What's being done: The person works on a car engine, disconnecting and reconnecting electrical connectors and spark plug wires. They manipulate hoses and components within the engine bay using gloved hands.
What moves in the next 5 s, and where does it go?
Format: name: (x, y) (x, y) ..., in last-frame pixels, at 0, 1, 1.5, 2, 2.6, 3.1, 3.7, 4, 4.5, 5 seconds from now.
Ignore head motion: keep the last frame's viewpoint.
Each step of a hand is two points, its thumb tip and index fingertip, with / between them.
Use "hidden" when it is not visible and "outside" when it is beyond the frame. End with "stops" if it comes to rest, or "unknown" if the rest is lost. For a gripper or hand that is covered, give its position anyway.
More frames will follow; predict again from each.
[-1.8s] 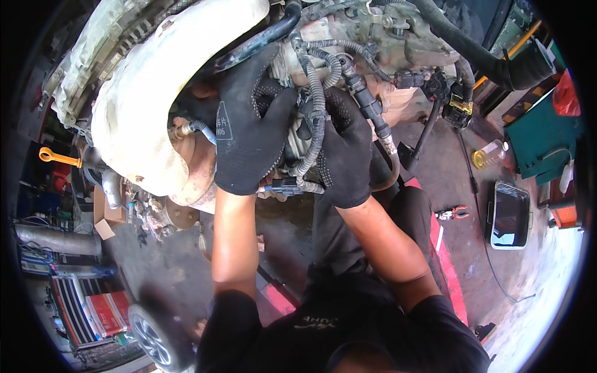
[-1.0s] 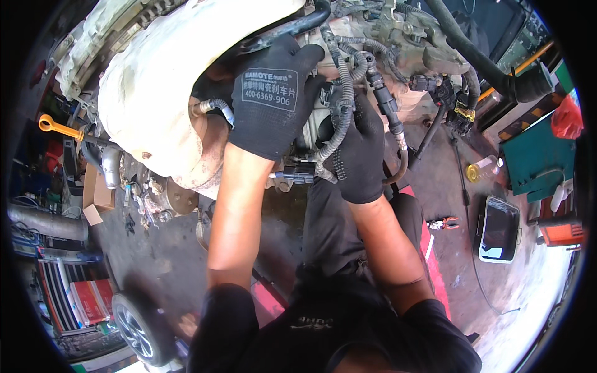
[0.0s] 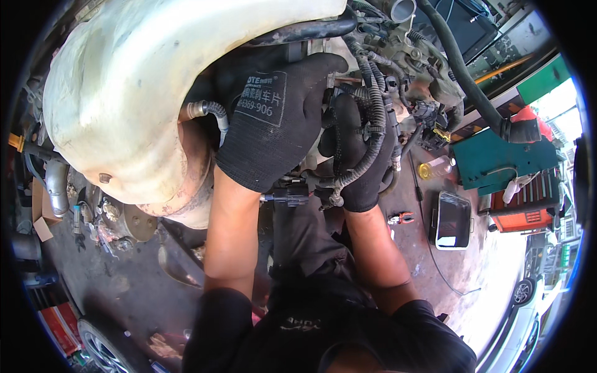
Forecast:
grey corrugated wiring harness: (378, 129) (389, 130) (392, 136) (402, 127) (400, 121) (392, 123) (380, 121) (382, 125) (380, 122) (347, 124)
grey electrical plug connector: (331, 95) (338, 96) (342, 96) (351, 96) (352, 88) (342, 81) (331, 74) (333, 80) (331, 77) (328, 81)
left hand: (316, 87)/(328, 65) (320, 85)/(340, 72) (324, 81)/(346, 71) (329, 85)/(345, 74) (328, 82)/(348, 69) (323, 73)/(343, 56) (317, 68)/(327, 49) (316, 80)/(319, 71) (319, 87)/(322, 64) (336, 95)/(331, 66)
right hand: (337, 107)/(341, 102) (341, 108)/(349, 86) (345, 113)/(355, 93) (361, 118)/(356, 94) (340, 105)/(354, 86) (355, 93)/(351, 74) (336, 98)/(331, 70) (338, 94)/(335, 73) (331, 99)/(328, 79) (371, 209)/(361, 197)

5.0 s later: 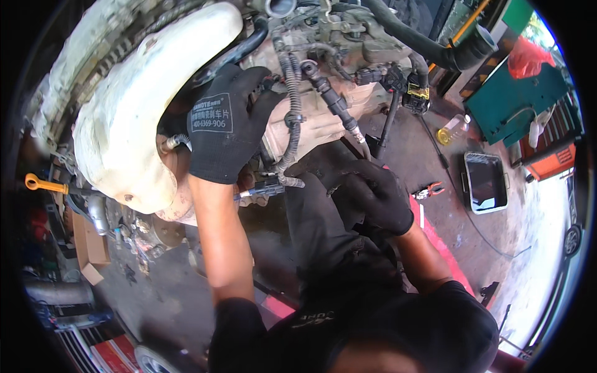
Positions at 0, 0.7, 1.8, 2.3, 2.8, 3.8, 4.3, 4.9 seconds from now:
grey corrugated wiring harness: (295, 112) (278, 89) hidden (299, 113) stops
left hand: (275, 92)/(264, 72) (266, 73)/(258, 68) (335, 73)/(336, 59) (315, 57)/(312, 48) (309, 58)/(304, 47) (315, 60)/(302, 40) (316, 59)/(308, 47) (330, 69)/(340, 51)
right hand: (352, 181)/(342, 172) (287, 112)/(301, 73) (332, 89)/(335, 70) (343, 91)/(332, 75) (336, 93)/(330, 75) (334, 88)/(343, 81) (345, 88)/(355, 70) (342, 65)/(355, 41)

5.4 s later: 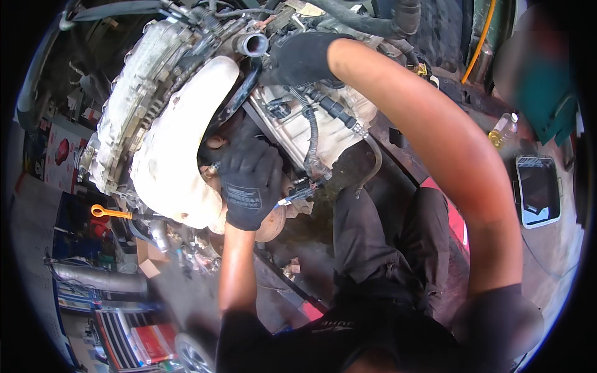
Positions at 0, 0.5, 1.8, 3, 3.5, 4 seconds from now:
grey electrical plug connector: (278, 109) (278, 109) (278, 109) (278, 109) (278, 109) (286, 97)
left hand: (274, 160)/(274, 150) (269, 151)/(264, 145) (272, 141)/(269, 139) (275, 148)/(272, 147) (266, 148)/(264, 144) (281, 109)/(272, 89)
right hand: (282, 75)/(282, 75) (272, 80)/(277, 66) (313, 100)/(309, 96) (320, 142)/(325, 135) (336, 158)/(333, 143) (294, 118)/(291, 102)

